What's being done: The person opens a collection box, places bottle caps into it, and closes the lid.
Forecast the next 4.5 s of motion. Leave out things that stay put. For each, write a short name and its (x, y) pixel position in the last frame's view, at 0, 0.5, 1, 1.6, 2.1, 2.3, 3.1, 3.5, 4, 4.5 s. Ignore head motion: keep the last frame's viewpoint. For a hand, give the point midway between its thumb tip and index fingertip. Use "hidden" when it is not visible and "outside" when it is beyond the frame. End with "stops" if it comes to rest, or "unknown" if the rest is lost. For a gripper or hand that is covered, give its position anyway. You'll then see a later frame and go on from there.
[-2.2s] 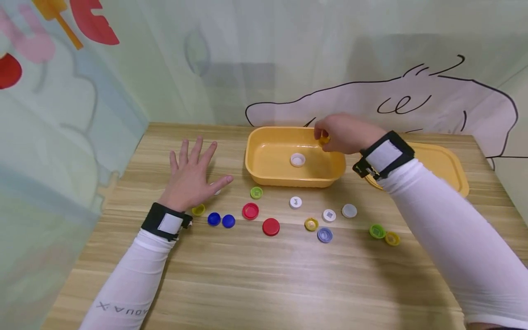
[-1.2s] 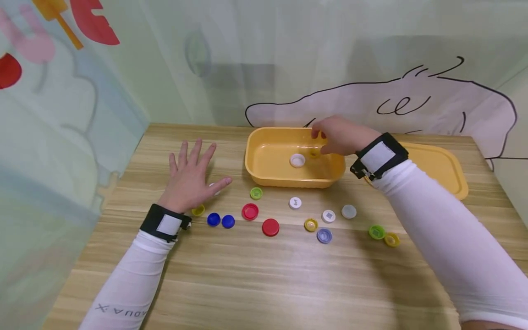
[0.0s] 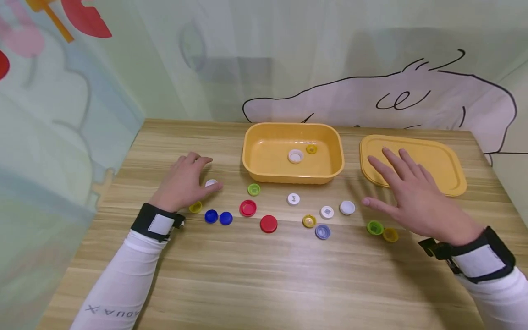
small white bottle cap: (211, 184) (212, 185) (211, 176) (248, 147) (264, 149) (262, 158) stops
bright yellow bottle cap: (195, 207) (195, 207) (195, 207) (195, 207) (195, 207) (195, 207) (195, 207) (195, 207) (195, 206) (197, 192)
left hand: (223, 173) (223, 184) (223, 177) (260, 149) (273, 149) (272, 146) (223, 159) (209, 191) (206, 207) (209, 195)
right hand: (372, 179) (373, 194) unknown

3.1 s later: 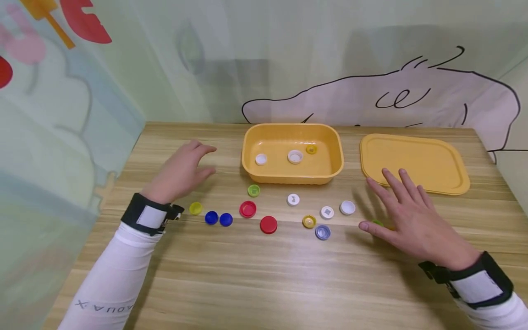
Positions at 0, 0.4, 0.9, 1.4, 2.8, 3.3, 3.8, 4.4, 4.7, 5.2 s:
bright yellow bottle cap: (196, 208) (196, 208) (195, 208) (197, 193) (272, 158) (273, 170) stops
left hand: (223, 161) (209, 192) (207, 209) (209, 196) (283, 162) (280, 158) (253, 154) (219, 167) (217, 173) (215, 175)

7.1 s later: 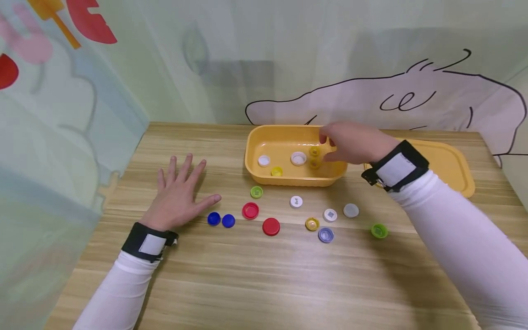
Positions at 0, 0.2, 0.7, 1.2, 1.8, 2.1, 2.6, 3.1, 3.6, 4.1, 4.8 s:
green bottle cap: (380, 231) (380, 231) (380, 231) (378, 230) (383, 195) (368, 159) (333, 139) (322, 151) (327, 159) stops
right hand: (329, 155) (347, 160) (376, 212) (373, 236) (378, 205) (364, 169) (333, 149) (325, 158) (328, 156) (349, 151) (373, 187)

